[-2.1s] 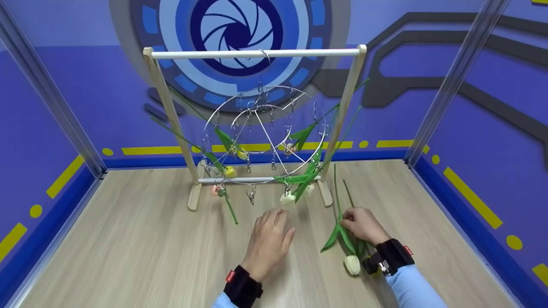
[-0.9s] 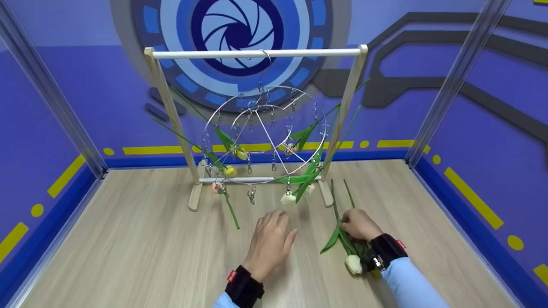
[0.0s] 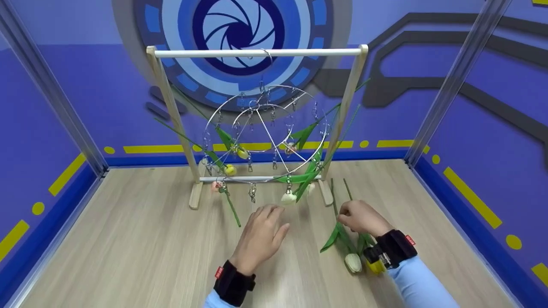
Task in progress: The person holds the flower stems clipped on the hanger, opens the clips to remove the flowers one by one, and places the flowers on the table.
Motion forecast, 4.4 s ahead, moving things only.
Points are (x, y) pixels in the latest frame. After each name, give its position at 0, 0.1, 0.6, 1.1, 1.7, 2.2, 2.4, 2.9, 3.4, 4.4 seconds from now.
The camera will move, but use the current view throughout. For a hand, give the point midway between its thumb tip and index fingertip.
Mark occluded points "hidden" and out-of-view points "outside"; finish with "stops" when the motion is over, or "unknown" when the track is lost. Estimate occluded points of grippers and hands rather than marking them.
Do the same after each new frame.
pink tulip: (228, 196) (228, 196) (228, 196) (228, 196) (228, 196) (229, 197) (234, 200) (242, 209) (262, 207) (271, 204)
left hand: (289, 219) (288, 219) (276, 219) (247, 217) (222, 194) (224, 188) (229, 189) (241, 195) (253, 199) (261, 203)
right hand: (340, 222) (337, 221) (327, 213) (317, 209) (300, 212) (287, 215) (284, 214) (277, 214) (272, 212) (262, 214)

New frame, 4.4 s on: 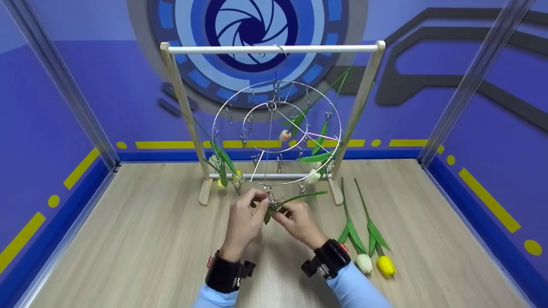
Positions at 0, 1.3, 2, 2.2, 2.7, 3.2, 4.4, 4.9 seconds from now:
pink tulip: (282, 203) (279, 203) (278, 202) (278, 202) (279, 202) (281, 202) (295, 203) (301, 204)
right hand: (273, 213) (277, 216) (280, 218) (280, 218) (280, 218) (282, 218) (296, 219) (304, 218)

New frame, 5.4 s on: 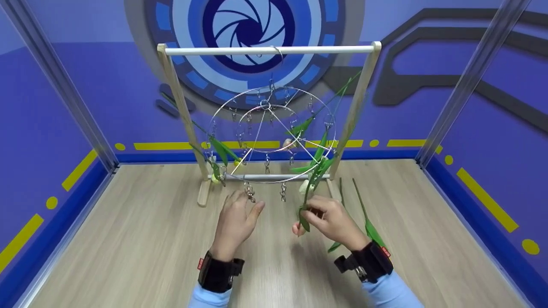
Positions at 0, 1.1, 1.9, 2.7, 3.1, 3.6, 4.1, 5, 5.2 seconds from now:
pink tulip: (306, 203) (330, 196) (335, 205) (334, 215) (331, 225) (329, 233) stops
left hand: (261, 201) (273, 209) stops
right hand: (308, 217) (330, 208) (336, 214) (336, 224) (334, 232) (332, 238) (332, 240) (330, 238) (331, 235)

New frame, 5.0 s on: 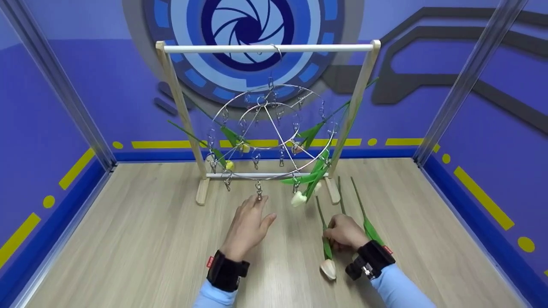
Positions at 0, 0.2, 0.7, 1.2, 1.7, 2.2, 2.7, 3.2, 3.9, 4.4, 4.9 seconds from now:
white tulip: (315, 176) (315, 176) (315, 176) (315, 176) (315, 176) (315, 176) (315, 176) (316, 178) (313, 184) (310, 185) (308, 184)
left hand: (273, 209) (273, 208) (270, 210) (282, 218) (307, 208) (326, 193) (322, 186) (309, 186) (299, 180) stops
right hand: (329, 237) (329, 234) (330, 227) (333, 209) (332, 191) (336, 177) (331, 170) (324, 177) (318, 181) (314, 180) (311, 183)

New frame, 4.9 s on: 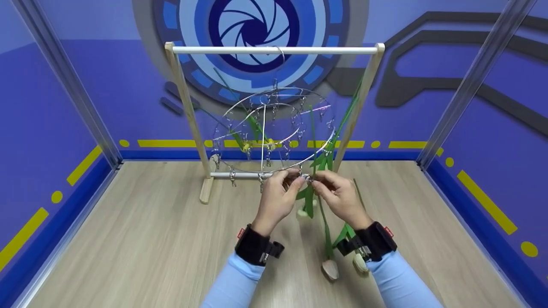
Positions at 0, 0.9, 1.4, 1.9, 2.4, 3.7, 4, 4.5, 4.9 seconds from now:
left hand: (306, 178) (303, 180) (302, 182) (302, 184) (300, 185) (297, 185) (297, 184) (296, 180) (297, 178)
right hand: (314, 183) (311, 197) (311, 197) (311, 198) (310, 198) (310, 196) (310, 197) (313, 198) (316, 197)

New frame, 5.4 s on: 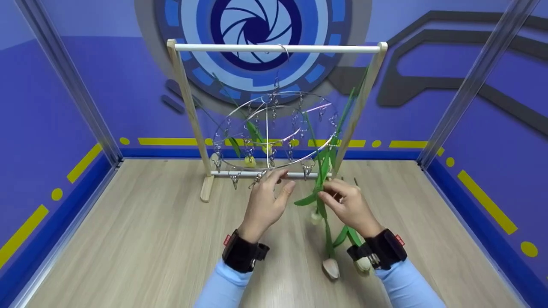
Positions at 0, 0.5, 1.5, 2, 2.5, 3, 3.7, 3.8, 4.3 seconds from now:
white tulip: (319, 189) (331, 188) (352, 186) (355, 193) (358, 198) (354, 207) (339, 217) (337, 218) (324, 225)
left hand: (295, 179) (283, 184) (275, 194) (273, 197) (268, 200) (264, 201) stops
right hand: (323, 196) (332, 193) (354, 193) (356, 200) (359, 204) (355, 210) (340, 218) (338, 219) (326, 227)

